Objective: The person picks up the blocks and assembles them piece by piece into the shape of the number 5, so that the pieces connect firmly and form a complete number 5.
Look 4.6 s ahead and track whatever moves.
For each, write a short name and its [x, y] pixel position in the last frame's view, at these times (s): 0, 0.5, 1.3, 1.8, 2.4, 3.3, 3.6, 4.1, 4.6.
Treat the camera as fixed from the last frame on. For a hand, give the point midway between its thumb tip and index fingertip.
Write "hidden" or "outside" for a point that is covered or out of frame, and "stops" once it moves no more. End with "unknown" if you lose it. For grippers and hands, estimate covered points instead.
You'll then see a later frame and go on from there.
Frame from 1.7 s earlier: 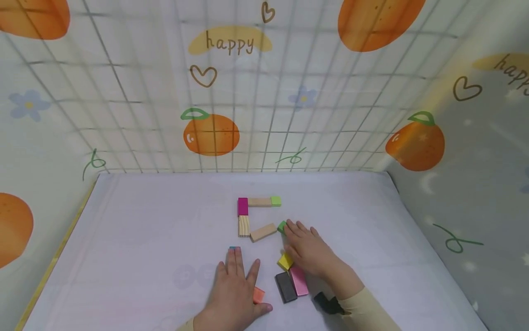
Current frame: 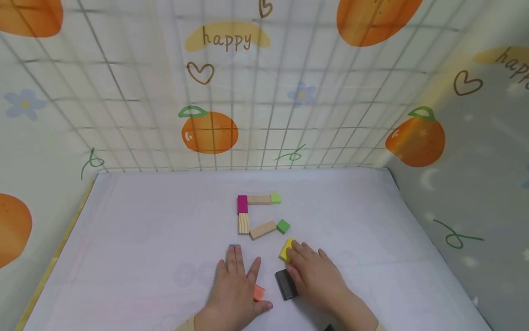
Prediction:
dark gray rectangular block: [286, 284] [286, 284] [286, 284] [286, 284] [286, 284] [286, 284] [286, 284] [290, 285] [271, 281]
right hand: [302, 255] [303, 251] [304, 252] [305, 250] [305, 249] [314, 273] [315, 279] [316, 276] [315, 275]

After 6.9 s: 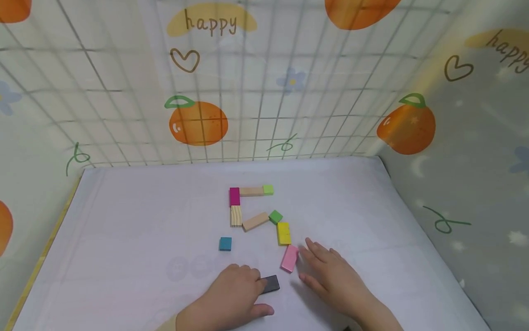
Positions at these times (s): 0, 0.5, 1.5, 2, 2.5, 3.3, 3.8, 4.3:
dark gray rectangular block: [268, 284] [275, 288] [282, 284] stops
left hand: [285, 298] [290, 307] [302, 315] [302, 322] stops

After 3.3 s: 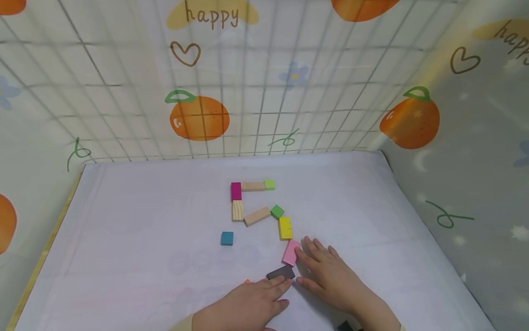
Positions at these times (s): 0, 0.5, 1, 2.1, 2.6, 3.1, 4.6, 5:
small orange square block: [247, 282] [247, 282] [247, 282] [252, 290] [260, 283] [259, 280] [263, 283] [265, 283]
left hand: [303, 317] [301, 317] [302, 319] [271, 307] [279, 302] [276, 303] [280, 312] [280, 314]

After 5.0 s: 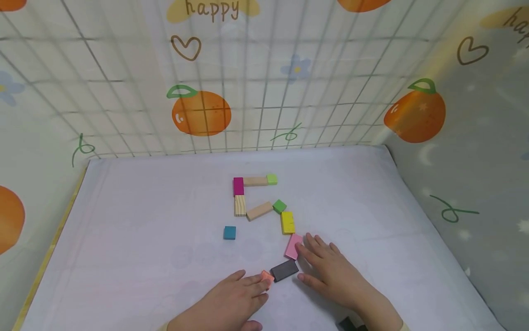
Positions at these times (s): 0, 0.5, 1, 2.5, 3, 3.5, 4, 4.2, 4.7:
small blue square block: [230, 233] [230, 233] [232, 235] [248, 267] stops
left hand: [282, 308] [285, 297] [261, 258] [269, 285] [269, 281] [272, 288] stops

